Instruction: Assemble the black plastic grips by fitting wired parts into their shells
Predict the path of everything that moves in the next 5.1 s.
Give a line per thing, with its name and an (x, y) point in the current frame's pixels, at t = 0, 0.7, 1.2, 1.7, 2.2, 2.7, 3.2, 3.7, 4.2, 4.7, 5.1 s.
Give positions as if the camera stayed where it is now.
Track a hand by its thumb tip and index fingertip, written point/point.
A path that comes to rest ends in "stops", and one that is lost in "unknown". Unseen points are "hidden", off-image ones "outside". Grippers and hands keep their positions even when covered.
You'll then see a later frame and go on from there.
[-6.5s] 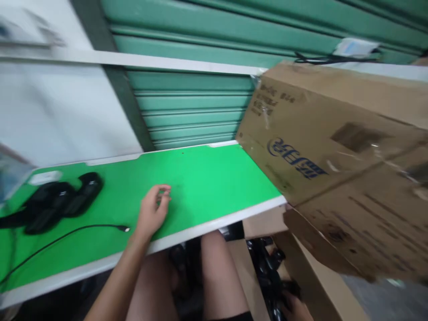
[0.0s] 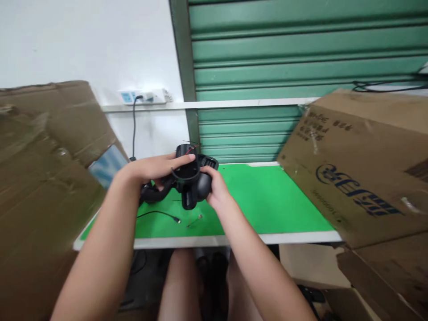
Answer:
bunch of black grip shells: (187, 178) (213, 176) (210, 180) (192, 178) stops
black plastic grip with wire: (205, 178) (230, 176) (241, 174) (221, 167) (211, 168) (218, 186) (215, 175) stops
left hand: (195, 158)/(188, 167) (215, 169)/(210, 170) (207, 170)/(201, 170) (209, 160)/(221, 170) (212, 165)/(206, 162) (217, 171)/(223, 175) (218, 169)/(220, 167) (219, 170)/(216, 167) (217, 177)/(215, 164) (218, 178)/(217, 163) (218, 171)/(212, 160)
right hand: (196, 168)/(194, 168) (225, 171)/(225, 172) (242, 165)/(236, 165) (228, 170)/(223, 166) (220, 176)/(218, 165) (224, 173)/(221, 166) (227, 167)/(225, 167) (222, 169)/(222, 169) (224, 170)/(218, 169) (222, 175)/(220, 161) (222, 177)/(220, 163)

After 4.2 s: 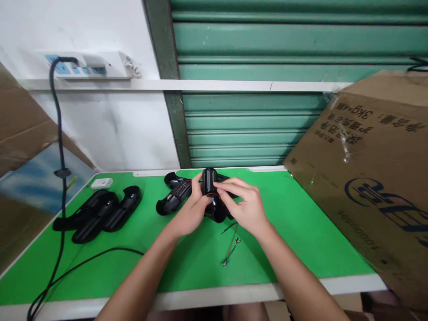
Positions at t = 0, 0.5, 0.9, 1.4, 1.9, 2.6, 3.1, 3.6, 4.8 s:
black plastic grip with wire: (211, 191) (210, 195) (207, 192) (207, 194) (208, 196) (209, 197) (209, 195) (217, 198) (223, 199)
left hand: (210, 197)/(207, 174) (212, 199)/(211, 174) (211, 188)/(203, 169) (218, 195)/(206, 167) (218, 198)/(211, 171) (217, 198)/(209, 173) stops
right hand: (221, 189)/(212, 187) (217, 195)/(215, 175) (218, 198)/(214, 178) (217, 196)/(217, 178) (218, 196)/(217, 180) (219, 196)/(213, 188) (218, 197)/(212, 198) (220, 194)/(217, 167) (217, 199)/(217, 173)

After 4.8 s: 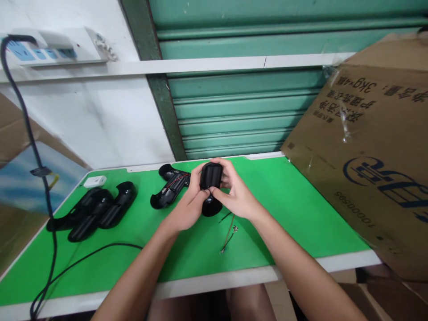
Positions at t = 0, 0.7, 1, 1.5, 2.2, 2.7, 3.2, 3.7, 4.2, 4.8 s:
black plastic grip with wire: (211, 188) (261, 172) (266, 181) (269, 183) stops
black plastic grip with wire: hidden (221, 175) (221, 175) (227, 165) (203, 179) (200, 186) (214, 223) (202, 189) stops
left hand: (208, 188)/(209, 165) (204, 174)/(208, 166) (215, 190)/(219, 185) (212, 184)/(217, 183) (213, 182)/(217, 183) (174, 165)/(207, 173) (225, 209)/(235, 205) (207, 175)/(209, 164) (204, 173)/(209, 167) (207, 175)/(213, 167)
right hand: (211, 189)/(209, 162) (256, 164)/(252, 149) (255, 170)/(253, 159) (235, 163)/(232, 165) (234, 154)/(235, 167) (222, 181)/(217, 172) (215, 180)/(210, 166) (210, 174)/(218, 174) (212, 183)/(202, 178) (212, 184)/(206, 165)

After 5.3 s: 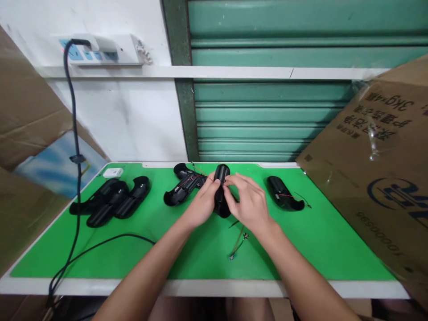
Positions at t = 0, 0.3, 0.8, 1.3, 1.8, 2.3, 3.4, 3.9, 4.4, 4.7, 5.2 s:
black plastic grip with wire: (222, 189) (220, 188) (227, 189) (231, 192) (230, 191) (231, 188) (254, 193) (262, 192) stops
black plastic grip with wire: (241, 202) (241, 202) (241, 202) (241, 202) (241, 202) (241, 202) (241, 202) (232, 191) (243, 169) (237, 183) (227, 197)
left hand: (221, 178)/(227, 172) (219, 190)/(228, 171) (223, 188)/(229, 171) (223, 190)/(230, 177) (226, 189)/(230, 176) (227, 190)/(230, 177) (226, 188)/(229, 187) (219, 186)/(224, 187) (216, 175)/(221, 186) (211, 168)/(228, 192) (222, 181)/(225, 170)
right hand: (228, 187)/(221, 178) (226, 188)/(219, 183) (231, 185)/(227, 178) (228, 193)/(228, 161) (227, 191)/(227, 162) (226, 191)/(226, 164) (251, 181)/(245, 170) (230, 199)/(224, 185) (242, 179)/(240, 173) (237, 186)/(235, 182) (231, 182)/(230, 177)

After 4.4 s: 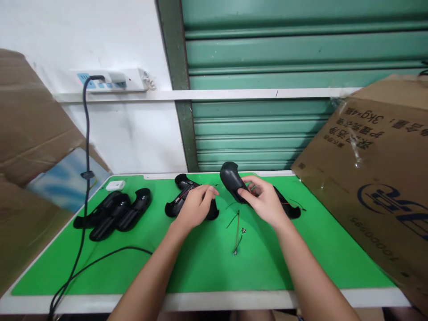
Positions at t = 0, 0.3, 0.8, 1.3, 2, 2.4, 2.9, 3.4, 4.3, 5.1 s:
black plastic grip with wire: (234, 182) (228, 196) (218, 209) (221, 205) (215, 203) (215, 205) (216, 206) (215, 206) (216, 202) (221, 204)
left hand: (214, 186)/(219, 196) (210, 179)/(226, 202) (219, 191)/(223, 180) (219, 191)/(217, 176) (208, 191)/(210, 173) (210, 192)/(214, 176) (212, 195)/(218, 180) (211, 194)/(217, 181) (211, 195)/(214, 175) (220, 203)/(220, 176)
right hand: (238, 189)/(237, 183) (233, 196)/(231, 192) (228, 192)/(227, 187) (224, 191)/(226, 191) (222, 202)/(216, 201) (222, 203)/(216, 197) (223, 202)/(220, 195) (222, 203)/(214, 203) (222, 202)/(217, 200) (224, 200)/(223, 176)

